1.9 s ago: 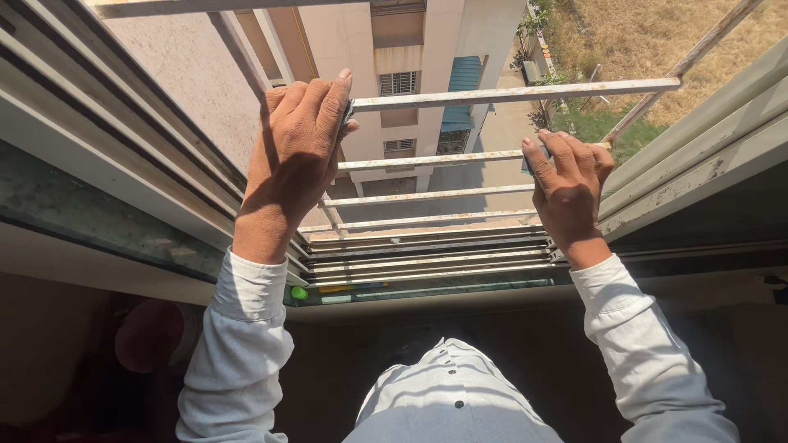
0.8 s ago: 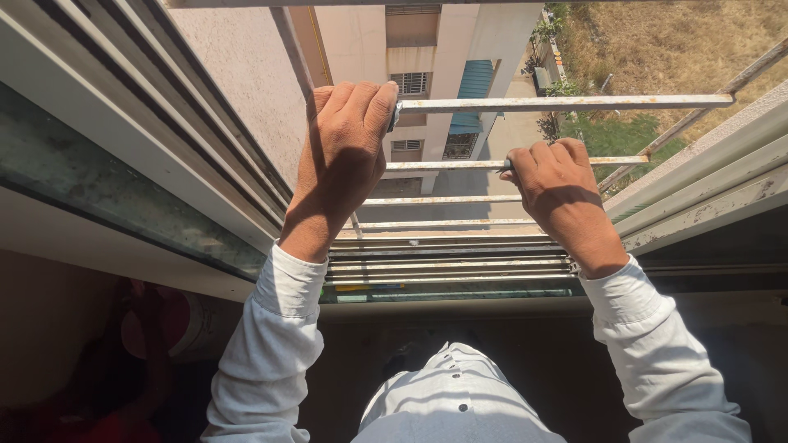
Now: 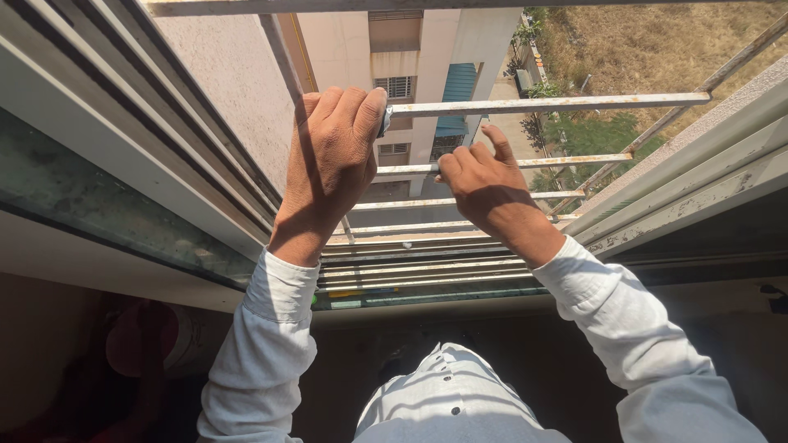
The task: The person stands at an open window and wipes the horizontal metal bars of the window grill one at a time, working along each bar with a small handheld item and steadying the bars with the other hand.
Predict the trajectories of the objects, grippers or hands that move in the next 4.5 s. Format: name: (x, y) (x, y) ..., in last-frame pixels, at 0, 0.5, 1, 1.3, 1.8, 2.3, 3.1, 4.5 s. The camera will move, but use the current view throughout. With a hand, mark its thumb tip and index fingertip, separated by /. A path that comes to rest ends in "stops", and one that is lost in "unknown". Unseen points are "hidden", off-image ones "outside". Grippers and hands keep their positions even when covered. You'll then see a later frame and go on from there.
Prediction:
sandpaper piece with printed backing: (384, 119) (384, 119) (377, 118) (380, 120) (437, 162) hidden hidden hidden
grey-green sandpaper piece: (438, 170) (465, 169) (421, 168) (567, 162) (566, 162) (568, 162) (566, 163) (462, 167)
left hand: (372, 116)/(381, 94) (372, 113)/(381, 95) (363, 117)/(376, 92) (364, 126)/(381, 99) (433, 164)/(428, 142) (468, 169)/(441, 177) (500, 173)/(446, 182) (414, 164)/(379, 178)
right hand: (445, 174)/(453, 172) (470, 174)/(479, 169) (441, 171)/(436, 167) (576, 170)/(571, 155) (571, 176)/(567, 156) (576, 170)/(574, 164) (566, 168)/(572, 165) (461, 176)/(467, 162)

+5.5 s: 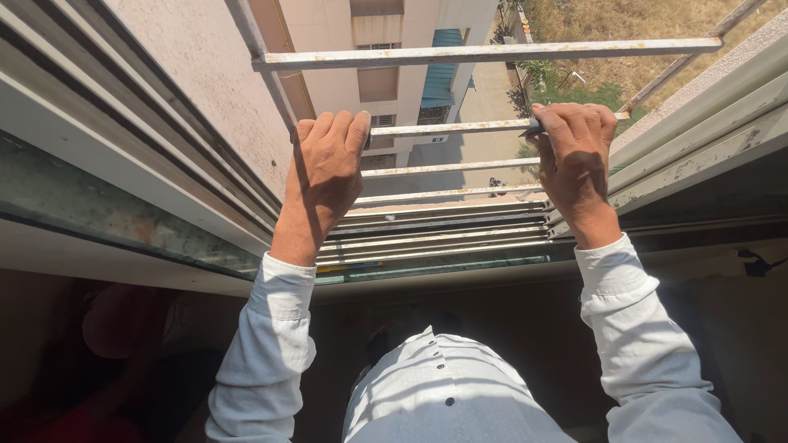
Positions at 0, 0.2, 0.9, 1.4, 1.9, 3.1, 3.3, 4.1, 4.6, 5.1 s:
sandpaper piece with printed backing: (367, 137) (363, 137) (395, 161) (412, 174) (411, 176) hidden hidden hidden hidden hidden
grey-green sandpaper piece: (534, 126) (533, 132) (514, 157) (512, 174) (511, 166) (508, 167) (507, 165) (506, 165) (447, 175) (500, 170)
left hand: (353, 139)/(363, 120) (358, 153)/(366, 111) (387, 174)/(398, 154) (397, 178)/(411, 154) (411, 181)/(404, 173) (414, 168)/(413, 177) (482, 164)/(479, 169) (471, 162)/(469, 171) (371, 175)/(365, 175) (358, 173)/(359, 179)
right hand: (533, 137)/(538, 110) (535, 129)/(533, 102) (527, 159)/(517, 145) (513, 189)/(512, 162) (512, 169)/(510, 155) (517, 167)/(510, 161) (517, 167)/(511, 159) (510, 168)/(509, 159) (445, 178)/(460, 175) (499, 168)/(505, 162)

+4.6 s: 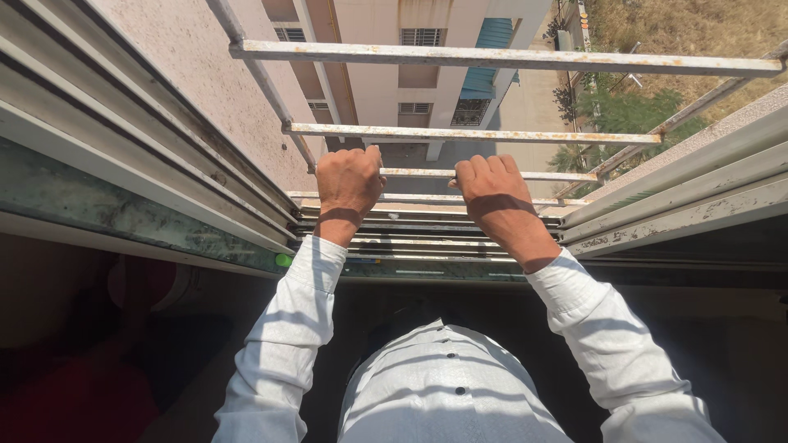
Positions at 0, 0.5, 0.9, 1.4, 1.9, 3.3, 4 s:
sandpaper piece with printed backing: hidden hidden hidden hidden hidden (503, 177) (375, 171)
grey-green sandpaper piece: (454, 181) (512, 182) (526, 181) (543, 181) (530, 178) hidden hidden
left hand: (378, 170)/(371, 170) (365, 167)/(365, 174) (367, 169)/(365, 173) (364, 163)/(366, 175) (498, 175)/(500, 169) (499, 184)/(478, 182) (370, 174)/(362, 169)
right hand: (452, 184)/(468, 182) (512, 179)/(518, 174) (425, 181)/(435, 179) (537, 183)/(543, 179) stops

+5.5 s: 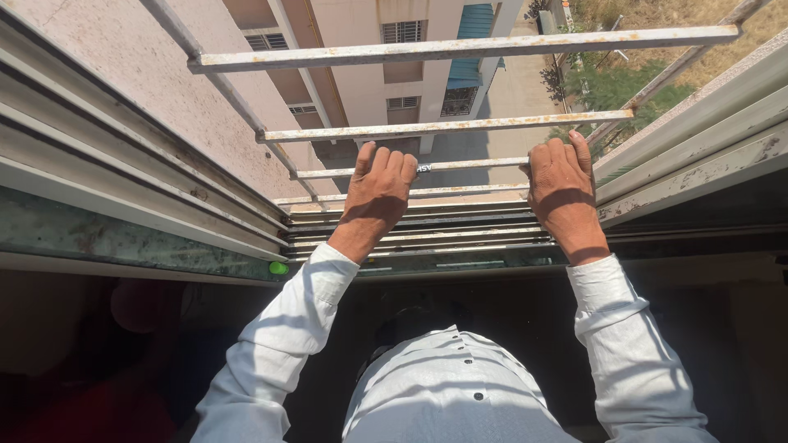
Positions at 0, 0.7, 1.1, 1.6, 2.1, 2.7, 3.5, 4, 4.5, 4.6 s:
sandpaper piece with printed backing: (421, 169) (470, 164) (469, 165) (469, 165) (471, 165) (479, 168) hidden hidden (462, 168) (463, 169)
grey-green sandpaper piece: hidden hidden (525, 170) (530, 171) (529, 202) (501, 252) (502, 267) (504, 265) (508, 261) (508, 261)
left hand: (409, 170)/(406, 166) (447, 170)/(450, 157) (456, 176)/(455, 154) (445, 175)/(457, 153) (466, 169)/(452, 171) (472, 172)/(473, 153) (467, 179)/(479, 160) (455, 176)/(478, 162) (452, 180)/(467, 161) (451, 182)/(465, 162)
right hand: (526, 167)/(534, 162) (524, 166)/(531, 160) (518, 172)/(524, 152) (530, 172)/(527, 138) (531, 196)/(522, 173) (497, 247)/(489, 231) (494, 264)/(486, 250) (502, 265)/(490, 247) (502, 260)/(495, 243) (504, 260)/(496, 242)

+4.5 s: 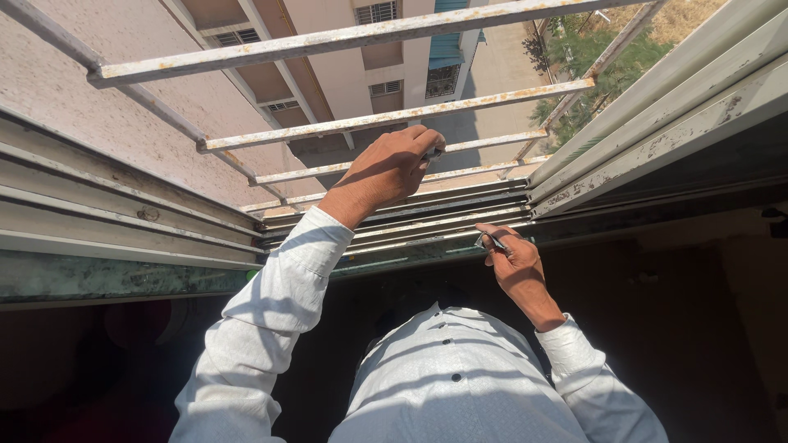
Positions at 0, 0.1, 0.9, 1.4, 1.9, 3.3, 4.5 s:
sandpaper piece with printed backing: (433, 153) (434, 153) (382, 171) (376, 176) (383, 170) (409, 185) (366, 188)
grey-green sandpaper piece: (490, 242) (490, 242) (468, 175) (450, 181) (447, 184) (446, 179) (446, 176)
left hand: (424, 166)/(437, 145) (423, 168)/(436, 146) (369, 182)/(377, 164) (366, 183)/(370, 166) (373, 174)/(377, 156) (408, 195)/(405, 174) (349, 198)/(351, 192)
right hand: (484, 242)/(476, 225) (486, 241)/(476, 224) (480, 187)/(467, 157) (461, 190)/(444, 164) (452, 196)/(444, 163) (448, 186)/(440, 160) (455, 175)/(438, 162)

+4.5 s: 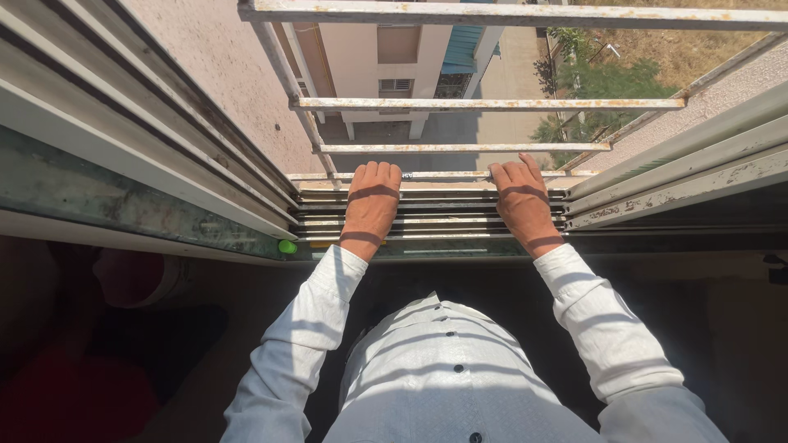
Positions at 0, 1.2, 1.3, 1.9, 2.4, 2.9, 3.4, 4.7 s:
grey-green sandpaper piece: (491, 176) (524, 176) (522, 174) hidden hidden hidden (472, 174) hidden
left hand: (387, 184)/(391, 177) (403, 176)/(402, 175) (388, 175)/(389, 175) (420, 173)/(419, 171) (487, 175)/(484, 174) (418, 174)/(419, 173) (399, 176)/(395, 171) (386, 173)/(384, 172)
right hand: (500, 176)/(486, 161) (534, 184)/(520, 166) (533, 183)/(520, 165) (530, 178)/(517, 162) (527, 178)/(517, 164) (527, 179)/(514, 161) (473, 169)/(468, 156) (389, 178)/(404, 167)

